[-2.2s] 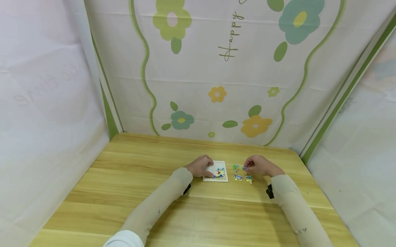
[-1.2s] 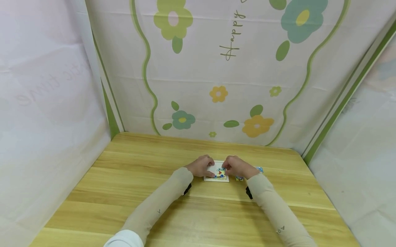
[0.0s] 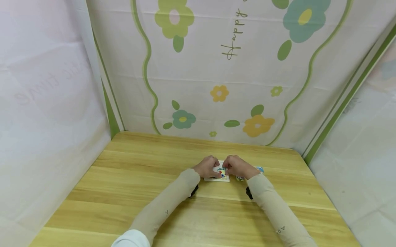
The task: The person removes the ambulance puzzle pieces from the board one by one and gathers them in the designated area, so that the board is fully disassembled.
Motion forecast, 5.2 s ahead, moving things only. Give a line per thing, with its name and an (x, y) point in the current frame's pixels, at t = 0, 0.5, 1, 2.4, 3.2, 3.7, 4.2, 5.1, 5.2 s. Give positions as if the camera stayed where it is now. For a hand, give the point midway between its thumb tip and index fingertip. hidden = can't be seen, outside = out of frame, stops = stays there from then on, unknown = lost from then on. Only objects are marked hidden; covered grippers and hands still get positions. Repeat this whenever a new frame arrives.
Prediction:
blue, white and red puzzle piece: (222, 171) (222, 170) (223, 168) (261, 169) (262, 177) stops
left hand: (221, 173) (221, 173) (221, 173) (221, 172) (221, 172) (221, 172) (220, 170) (211, 176) (211, 176)
right hand: (225, 172) (225, 169) (227, 166) (266, 167) (267, 177) (265, 177) (238, 171) (213, 174) (212, 174)

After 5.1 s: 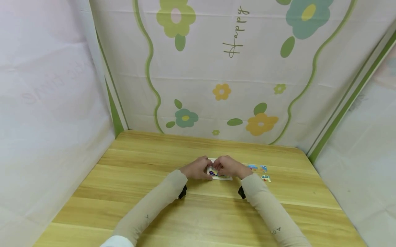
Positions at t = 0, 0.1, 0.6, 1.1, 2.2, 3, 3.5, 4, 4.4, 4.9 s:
puzzle piece with dark blue stripe: (212, 174) (212, 174) (212, 173) (213, 172) (230, 167) (248, 184) (247, 187) stops
right hand: (215, 172) (215, 173) (216, 173) (215, 173) (232, 164) (250, 181) (248, 184) (241, 174) (225, 173) (223, 177)

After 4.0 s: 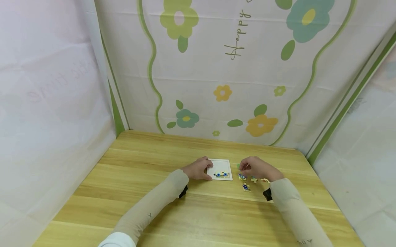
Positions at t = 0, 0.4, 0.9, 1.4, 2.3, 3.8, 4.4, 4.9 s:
blue and yellow puzzle piece: (219, 175) (219, 175) (219, 175) (219, 175) (220, 175) (256, 185) stops
right hand: (241, 174) (226, 173) (223, 177) (223, 178) (222, 174) (261, 182) (261, 185) (260, 185)

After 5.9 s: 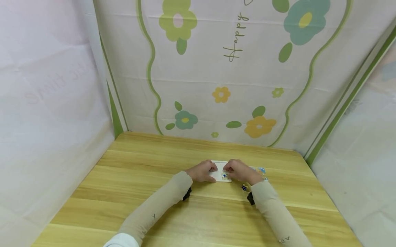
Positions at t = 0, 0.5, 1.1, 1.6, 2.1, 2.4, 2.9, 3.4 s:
white corner puzzle piece with blue spot: (225, 176) (224, 176) (226, 175) (233, 175) (251, 176) (257, 179) (264, 181) hidden
right hand: (226, 175) (225, 175) (227, 172) (235, 171) (252, 174) (259, 175) (267, 179) unknown

